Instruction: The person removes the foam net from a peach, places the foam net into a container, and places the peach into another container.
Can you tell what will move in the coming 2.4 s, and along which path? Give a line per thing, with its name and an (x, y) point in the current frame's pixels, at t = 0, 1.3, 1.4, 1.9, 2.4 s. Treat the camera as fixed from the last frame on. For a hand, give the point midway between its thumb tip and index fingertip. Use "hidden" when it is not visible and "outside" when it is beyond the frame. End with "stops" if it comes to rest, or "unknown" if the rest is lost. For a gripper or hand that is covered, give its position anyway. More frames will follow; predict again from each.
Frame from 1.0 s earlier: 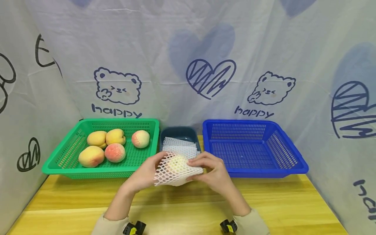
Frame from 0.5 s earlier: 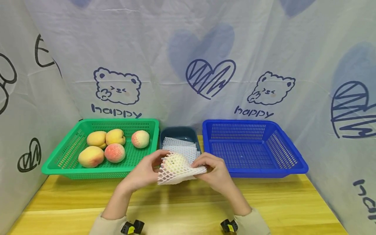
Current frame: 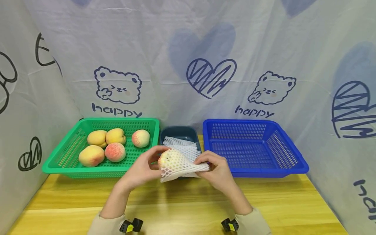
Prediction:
pale pink-yellow peach: (169, 161) (136, 146) (136, 147) (138, 155) (139, 157)
white foam net sleeve: (182, 166) (181, 131) (178, 136) (174, 139) (173, 141)
left hand: (169, 158) (138, 141) (139, 142) (141, 150) (142, 152)
right hand: (193, 165) (193, 128) (191, 128) (183, 129) (171, 138)

